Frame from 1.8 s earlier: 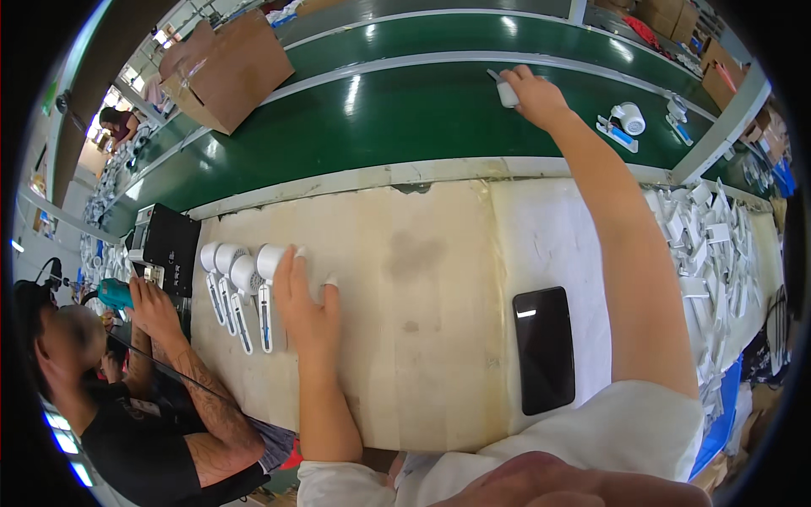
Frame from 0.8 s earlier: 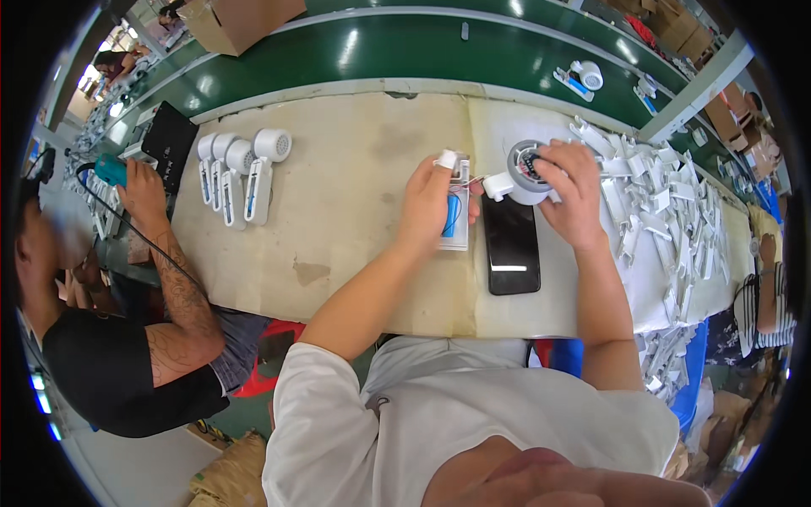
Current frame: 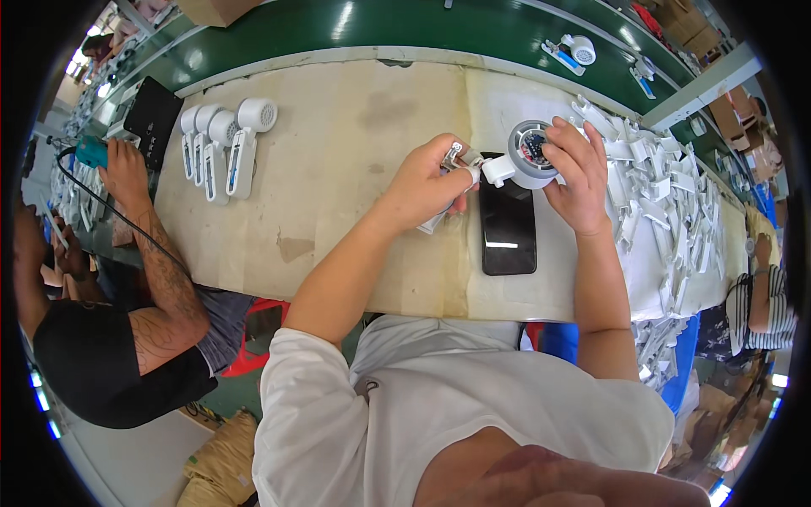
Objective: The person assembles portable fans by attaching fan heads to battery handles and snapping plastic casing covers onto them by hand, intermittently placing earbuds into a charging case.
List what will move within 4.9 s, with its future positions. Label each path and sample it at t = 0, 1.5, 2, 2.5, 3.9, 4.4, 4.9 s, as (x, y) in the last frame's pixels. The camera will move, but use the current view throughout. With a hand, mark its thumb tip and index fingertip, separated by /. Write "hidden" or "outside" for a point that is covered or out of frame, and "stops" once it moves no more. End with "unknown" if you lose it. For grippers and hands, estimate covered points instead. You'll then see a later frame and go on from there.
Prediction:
white portable fan: (489, 170) (437, 122) (395, 123) (338, 120) (276, 147) stops
white portable fan: (570, 53) (570, 53) (570, 53) (570, 53) (438, 170) (471, 158) (501, 173)
white plastic casing cover: hidden (486, 138) (443, 135) (388, 138) hidden hidden hidden
left hand: (471, 176)/(469, 164) (431, 128)/(441, 115) (399, 120)/(401, 98) (355, 108)/(348, 85) (410, 124)/(433, 118) (455, 156)/(461, 155) (466, 192)/(462, 179)
right hand: (544, 161)/(544, 147) (484, 162)/(495, 106) (471, 149)/(471, 134) (415, 157)/(435, 156) (469, 193)/(494, 107) (507, 159)/(512, 121) (523, 186)/(512, 138)

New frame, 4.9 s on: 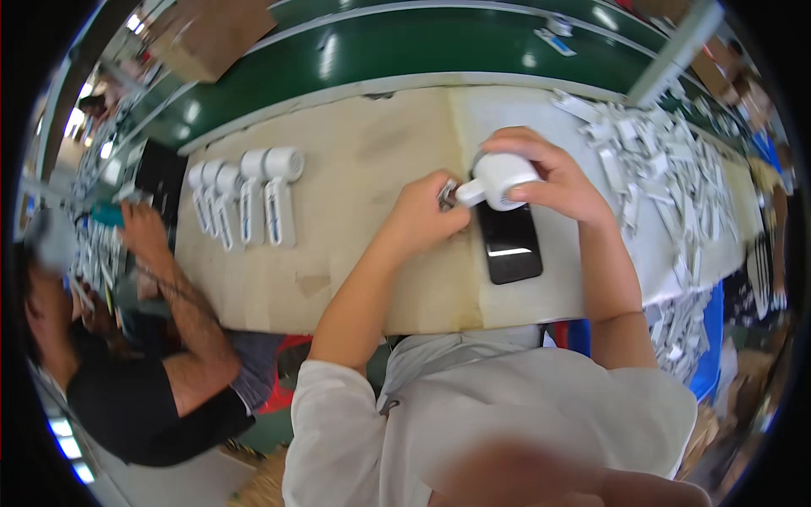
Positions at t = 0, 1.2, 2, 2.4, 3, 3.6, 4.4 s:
white portable fan: (482, 188) (397, 143) (379, 145) (392, 145) (398, 154) (400, 157) (312, 156)
white plastic casing cover: hidden (478, 152) (491, 149) (465, 148) (438, 157) (439, 166) hidden
left hand: (459, 210)/(454, 198) (397, 149)/(401, 136) (366, 150)/(383, 136) (386, 150)/(399, 139) (398, 156)/(405, 143) (404, 158)/(399, 138) (309, 181)/(292, 165)
right hand: (507, 195)/(488, 151) (473, 173)/(471, 123) (483, 138)/(467, 126) (459, 159)/(458, 115) (441, 180)/(439, 129) (444, 175)/(452, 116) (456, 67)/(460, 66)

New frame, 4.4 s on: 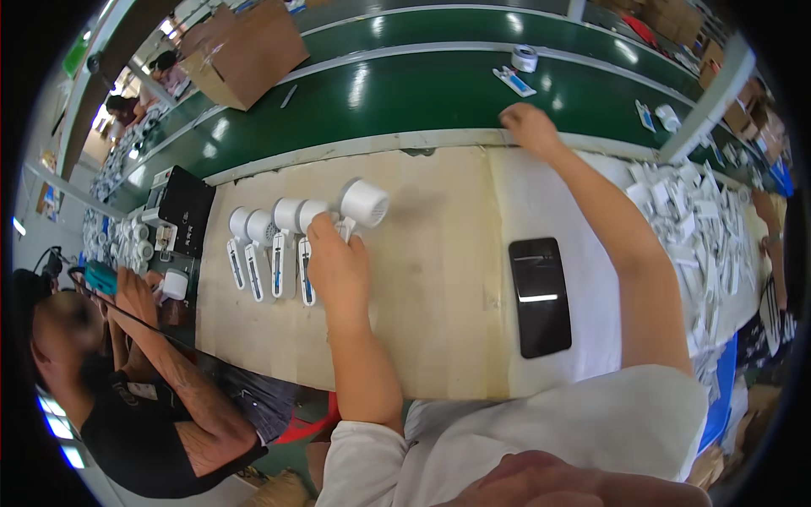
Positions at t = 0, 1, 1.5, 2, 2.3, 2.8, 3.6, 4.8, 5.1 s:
white portable fan: (355, 215) (343, 252) stops
white portable fan: (518, 70) (473, 220) (475, 244) (501, 251) (503, 256) (529, 288) (524, 271) (448, 229) (445, 234)
left hand: (349, 239)/(333, 220) (434, 215)/(461, 209) (444, 233)/(486, 229) (475, 252)/(492, 251) (489, 269)/(483, 258) (502, 304)/(494, 286) (511, 270)/(526, 271) (452, 228)/(460, 209) (446, 229)/(454, 206)
right hand: (502, 121)/(504, 120) (482, 269)/(497, 185) (527, 272)/(518, 187) (536, 254)/(537, 209) (541, 250)/(542, 225) (555, 291)/(534, 253) (647, 228)/(627, 210) (489, 252)/(488, 202) (486, 253)/(486, 203)

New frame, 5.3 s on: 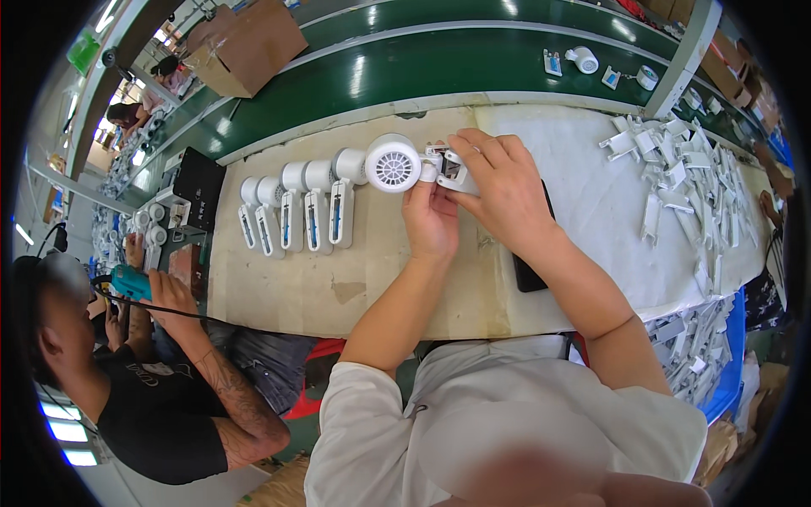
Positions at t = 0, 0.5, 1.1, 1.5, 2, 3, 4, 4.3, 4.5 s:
white portable fan: (422, 169) (431, 170) (391, 170) (360, 192) (332, 197) stops
white portable fan: (573, 61) (573, 61) (573, 61) (573, 61) (523, 28) (405, 205) (510, 182) (499, 178) (491, 170)
white plastic casing cover: (457, 174) (457, 180) (440, 188) hidden hidden hidden hidden hidden hidden
white plastic casing cover: hidden hidden hidden hidden hidden hidden (654, 220) (649, 225) (652, 188)
left hand: (428, 167)/(434, 148) (435, 170)/(436, 153) (400, 171)/(396, 146) (359, 203)/(342, 191) (362, 183)/(350, 159) (477, 189)/(480, 178) (461, 181)/(480, 180) (453, 180)/(466, 169) (463, 175)/(469, 161)
right hand: (466, 193)/(460, 140) (457, 191)/(456, 141) (447, 223)/(455, 218) (556, 83)/(547, 65) (558, 62)/(542, 39) (537, 149)/(495, 143) (652, 192)/(634, 169) (653, 224)/(642, 209) (636, 203)/(634, 181)

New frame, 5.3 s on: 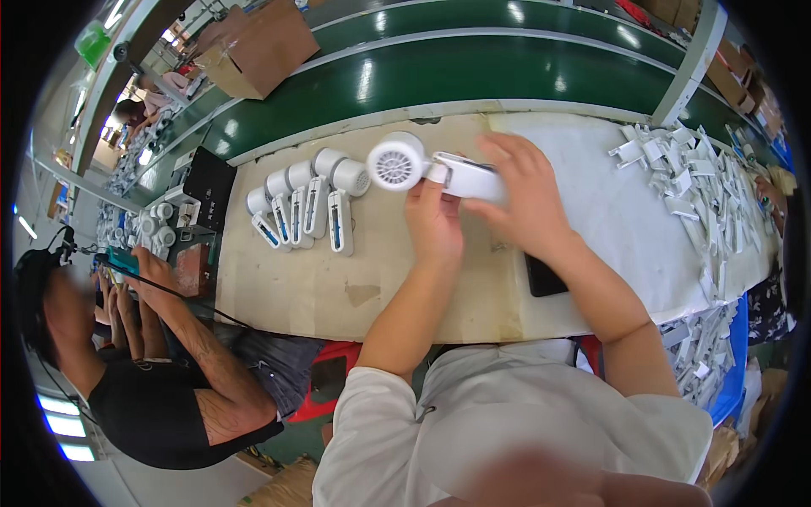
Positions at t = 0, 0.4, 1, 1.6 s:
white portable fan: (431, 171) (433, 173) (376, 180) (374, 195)
black smartphone: (544, 276) (544, 276) (544, 276) (551, 191)
left hand: (438, 169)/(438, 154) (430, 170)/(426, 149) (378, 185)/(360, 175) (509, 192)/(517, 198)
right hand: (481, 193)/(489, 147) (491, 196)/(496, 207) (559, 203)/(567, 195) (552, 185)/(559, 154)

